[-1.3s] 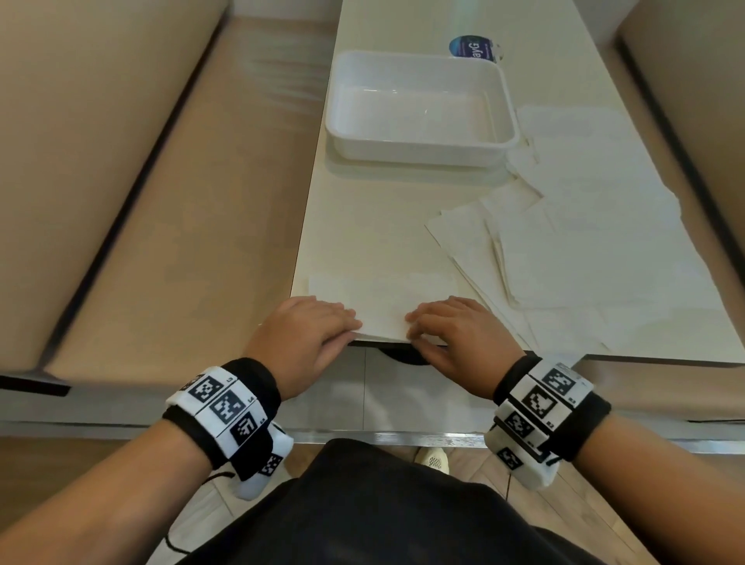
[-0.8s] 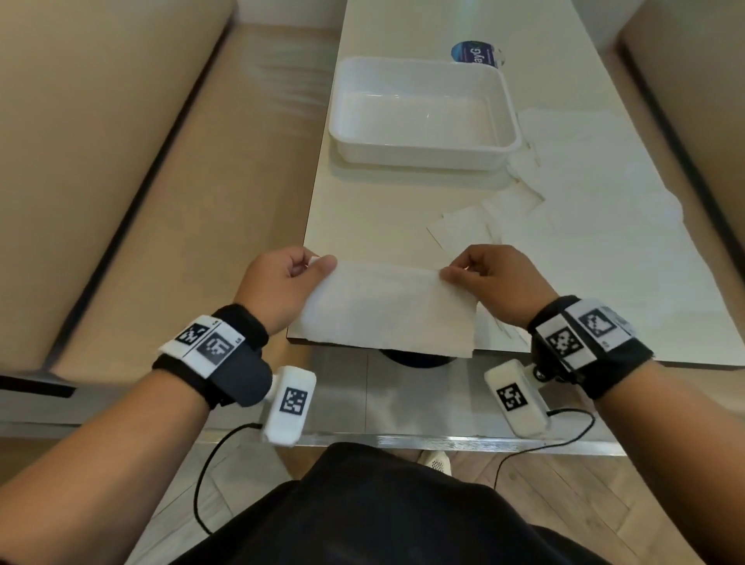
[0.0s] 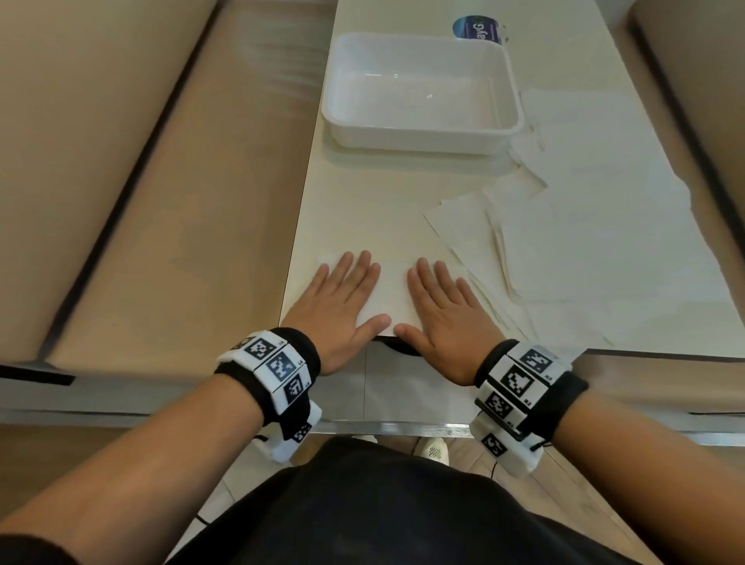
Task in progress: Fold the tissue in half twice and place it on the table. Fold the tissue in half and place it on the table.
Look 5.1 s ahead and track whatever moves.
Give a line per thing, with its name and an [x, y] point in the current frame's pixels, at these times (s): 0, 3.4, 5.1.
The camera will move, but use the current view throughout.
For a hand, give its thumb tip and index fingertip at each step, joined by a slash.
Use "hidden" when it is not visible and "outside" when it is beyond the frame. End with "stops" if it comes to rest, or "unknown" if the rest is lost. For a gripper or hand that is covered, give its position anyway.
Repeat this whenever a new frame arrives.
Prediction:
white paper tissue: [582, 250] hidden [349, 275]

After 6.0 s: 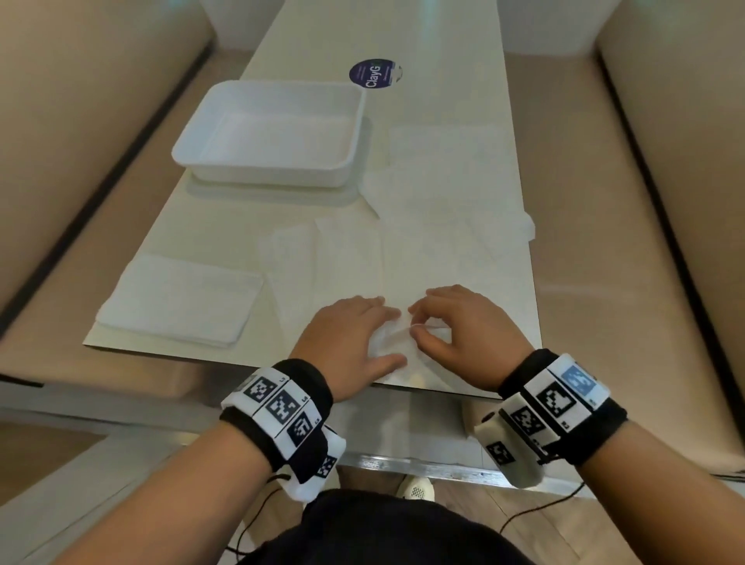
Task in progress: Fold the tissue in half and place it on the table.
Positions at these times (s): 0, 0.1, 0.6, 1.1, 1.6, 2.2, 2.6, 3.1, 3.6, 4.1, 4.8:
white paper tissue: [378, 285] [379, 286] [371, 264] [352, 265] [355, 292] [346, 287] [336, 302] hidden hidden hidden [107, 287]
left hand: [406, 352]/[402, 307] [393, 328]/[401, 310] [298, 260]/[303, 270] [267, 247]/[276, 237] [288, 275]/[289, 246] [276, 251]/[277, 251] [276, 271]/[276, 274] unknown
right hand: [411, 328]/[412, 330] [400, 336]/[405, 330] [415, 293]/[420, 284] [398, 255]/[424, 213] [392, 273]/[402, 241] [413, 261]/[419, 251] [406, 270]/[415, 259] unknown

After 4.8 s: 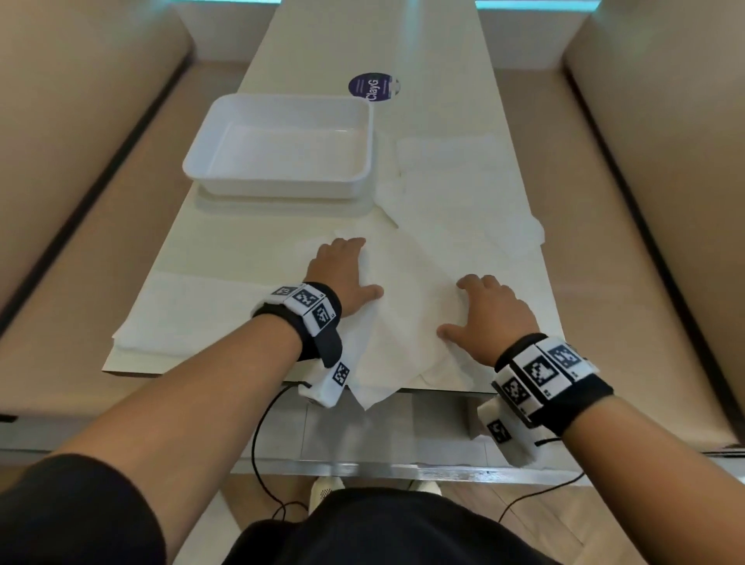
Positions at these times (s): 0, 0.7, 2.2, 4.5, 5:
white paper tissue: [417, 303] [410, 261] [395, 296] hidden hidden
left hand: [383, 286]/[361, 239] [354, 213]/[350, 215] [341, 273]/[336, 268] unknown
right hand: [438, 326]/[459, 284] [478, 241]/[481, 242] [458, 278]/[456, 273] unknown

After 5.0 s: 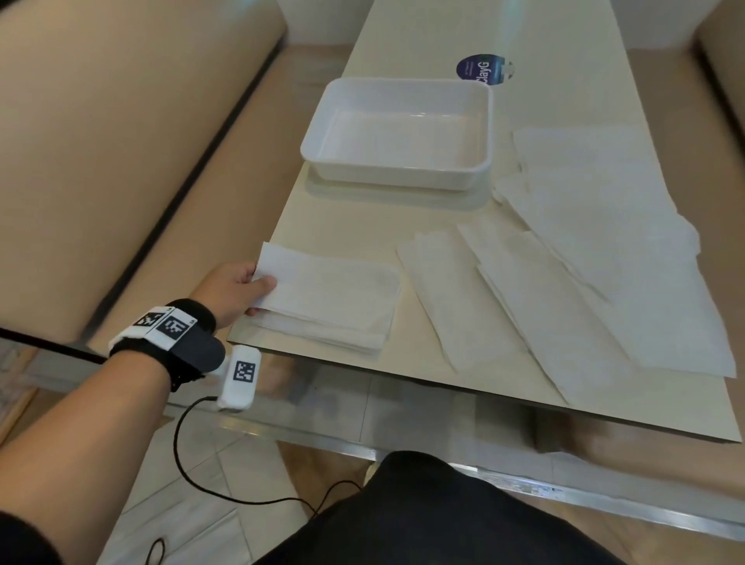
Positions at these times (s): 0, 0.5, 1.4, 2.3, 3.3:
white paper tissue: [596, 235] [596, 235] [602, 233] [612, 312] [582, 299]

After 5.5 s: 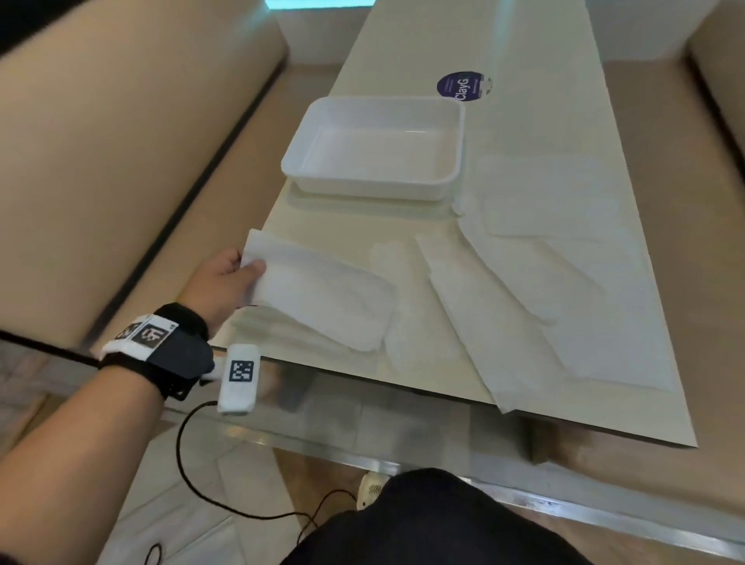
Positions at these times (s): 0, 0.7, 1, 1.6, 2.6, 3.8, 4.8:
white paper tissue: hidden hidden hidden [467, 307] [380, 302] [294, 294] [295, 297]

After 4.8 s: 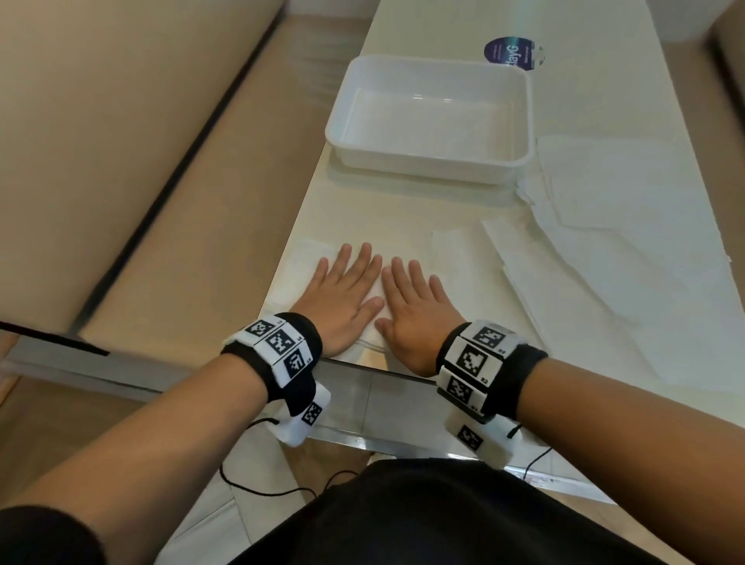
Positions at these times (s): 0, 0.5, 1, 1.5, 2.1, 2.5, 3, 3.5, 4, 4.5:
white paper tissue: [605, 268] [605, 268] [605, 268] [613, 267] [608, 274] [633, 339] [611, 316] [603, 318] [620, 313] [572, 328]
left hand: [379, 298]/[377, 257] [346, 282]/[326, 239] [399, 268]/[377, 214] [597, 274]/[564, 279] [604, 251]/[604, 252] [715, 299]/[642, 290] [602, 315]/[519, 233] [568, 287]/[558, 278] [572, 278]/[552, 284] [545, 293]/[529, 253]
right hand: [379, 315]/[389, 267] [380, 325]/[404, 268] [455, 285]/[465, 250] [625, 310]/[627, 297] [665, 305]/[645, 283] [684, 279]/[630, 234] [663, 257]/[672, 233] [670, 303]/[676, 277] [710, 292]/[711, 301] [648, 293]/[631, 263]

